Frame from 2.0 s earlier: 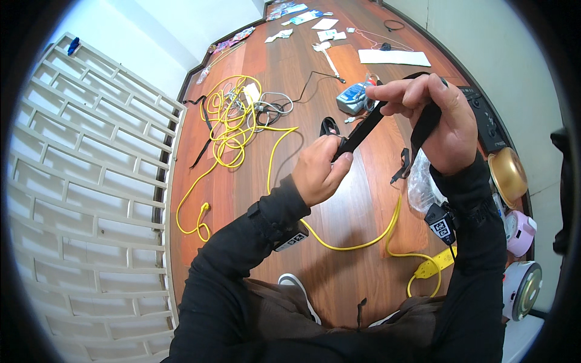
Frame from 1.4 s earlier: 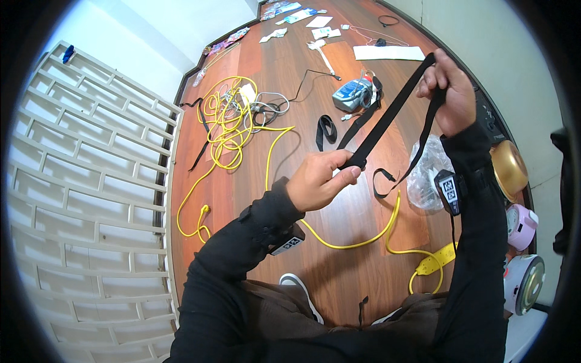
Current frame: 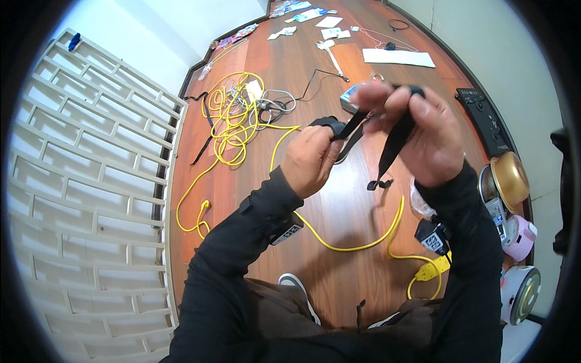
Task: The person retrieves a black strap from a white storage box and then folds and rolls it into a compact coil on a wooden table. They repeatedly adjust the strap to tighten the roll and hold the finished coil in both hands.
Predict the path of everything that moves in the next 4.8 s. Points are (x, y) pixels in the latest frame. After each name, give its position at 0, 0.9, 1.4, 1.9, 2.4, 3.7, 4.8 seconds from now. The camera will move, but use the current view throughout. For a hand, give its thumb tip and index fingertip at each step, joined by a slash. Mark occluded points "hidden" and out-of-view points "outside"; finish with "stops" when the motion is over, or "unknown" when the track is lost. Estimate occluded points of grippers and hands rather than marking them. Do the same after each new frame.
black strap with buckle: (350, 127) (325, 139) (338, 127) (388, 126) (351, 152) (362, 134) (362, 151)
left hand: (341, 146)/(338, 138) (304, 112)/(332, 128) (346, 149)/(341, 135) (358, 168)/(345, 177) (344, 137)/(343, 161) (341, 156)/(329, 156) (346, 160)/(336, 179)
right hand: (424, 99)/(388, 104) (335, 158)/(330, 166) (409, 97)/(370, 110) (450, 69)/(449, 96) (371, 142)/(359, 126) (383, 131)/(386, 130) (402, 124)/(395, 130)

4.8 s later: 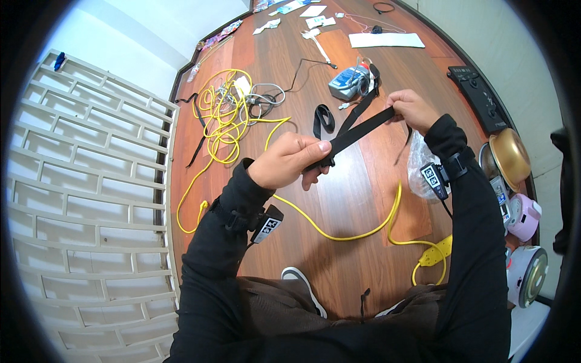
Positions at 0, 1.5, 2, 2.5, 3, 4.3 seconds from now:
black strap with buckle: (350, 138) (368, 132) (338, 142) (314, 123) (324, 129) (359, 126)
left hand: (330, 149)/(323, 169) (336, 186)/(325, 182) (337, 166)/(335, 163) (317, 128)/(323, 133) (302, 117)/(338, 116) (341, 154)/(340, 171)
right hand: (391, 106)/(384, 113) (426, 78)/(422, 82) (414, 103)/(410, 110) (346, 149)/(337, 138) (332, 121)/(331, 144) (423, 56)/(397, 59)

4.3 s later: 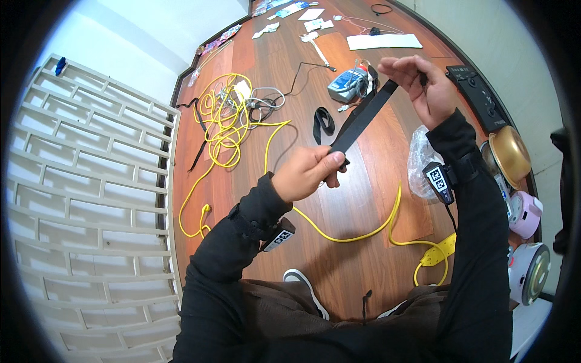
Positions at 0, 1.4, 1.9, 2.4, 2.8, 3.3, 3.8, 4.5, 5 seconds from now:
black strap with buckle: (357, 126) (341, 138) (355, 144) (357, 137) (348, 130) (365, 153) (323, 129) (312, 129) (306, 133)
left hand: (340, 154)/(340, 171) (334, 152)/(337, 160) (348, 172)/(341, 179) (344, 168)/(353, 174) (340, 164)/(354, 144) (364, 190)/(376, 180) (305, 124)/(331, 126) (306, 134)/(324, 128) (320, 140)/(322, 144)
right hand: (419, 55)/(393, 59) (351, 105)/(354, 108) (378, 111)/(377, 117) (385, 89)/(394, 100) (388, 71)/(396, 87) (388, 59)/(391, 76) (343, 122)/(331, 130) (335, 137)/(324, 125) (327, 148)/(322, 132)

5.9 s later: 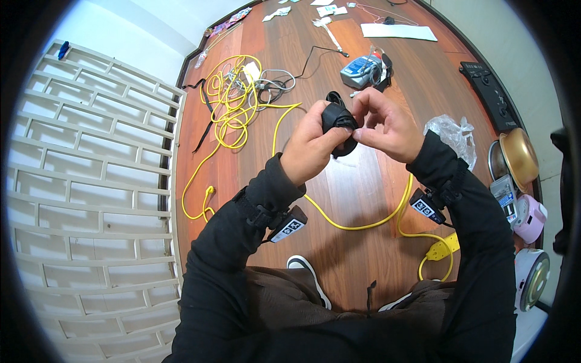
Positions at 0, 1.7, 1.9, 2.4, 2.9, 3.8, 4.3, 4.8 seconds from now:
black strap with buckle: (338, 123) (356, 130) (352, 123) (351, 131) (349, 136) (357, 132) (358, 127) (360, 128)
left hand: (348, 132)/(343, 120) (346, 139)/(344, 124) (342, 126)/(341, 110) (351, 146)/(353, 110) (338, 142)/(346, 124) (352, 135)/(355, 129) (352, 134)/(351, 119) (351, 147)/(341, 136)
right hand: (357, 132)/(352, 112) (363, 116)/(363, 124) (362, 111)/(364, 127) (356, 119)/(364, 132) (356, 127)/(367, 139) (364, 136)/(378, 132) (366, 135)/(375, 123) (373, 136)/(382, 123)

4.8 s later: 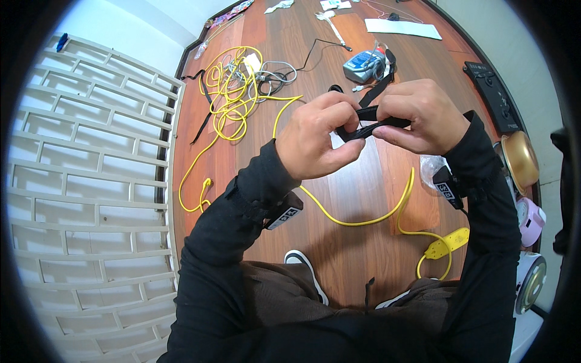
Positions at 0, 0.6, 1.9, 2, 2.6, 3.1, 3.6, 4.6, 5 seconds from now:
black strap with buckle: (367, 123) (367, 119) (364, 124) (363, 125) (371, 119) (371, 117) (368, 119) (367, 112) (380, 147)
left hand: (357, 142)/(347, 130) (357, 130)/(360, 114) (363, 139)/(357, 122) (365, 140)/(358, 125) (359, 128)/(356, 123) (351, 121)/(350, 134) (353, 122)/(353, 132) (352, 120)/(357, 125) (370, 150)/(365, 148)
right hand: (380, 131)/(390, 118) (374, 129)/(381, 118) (371, 131)/(361, 111) (374, 130)/(363, 113) (376, 126)/(366, 112) (376, 128)/(366, 100) (380, 124)/(371, 106) (371, 108)/(369, 108) (372, 122)/(375, 116)

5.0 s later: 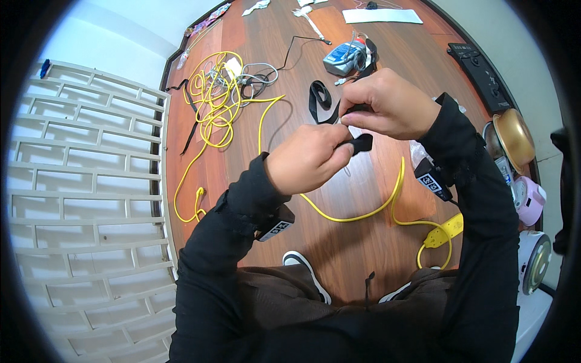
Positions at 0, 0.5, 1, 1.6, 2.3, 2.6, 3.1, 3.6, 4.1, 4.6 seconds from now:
black strap with buckle: (360, 142) (326, 100) (316, 95) (289, 89) (298, 96) (303, 98) (307, 100) (310, 97) (313, 98) (314, 110)
left hand: (349, 148)/(344, 145) (320, 106)/(323, 115) (295, 86)/(319, 112) (268, 86)/(292, 97) (270, 87)/(296, 102) (274, 88)/(298, 106) (280, 91)/(301, 104) (297, 97)/(308, 101) (305, 102)/(310, 103) (319, 108)/(307, 110)
right hand: (348, 118)/(352, 111) (336, 120)/(337, 113) (330, 117)/(318, 100) (329, 93)/(316, 84) (325, 82)/(322, 92) (326, 87)/(321, 95) (324, 89)/(318, 103) (327, 89)/(318, 90) (329, 95)/(323, 81) (330, 102)/(323, 96)

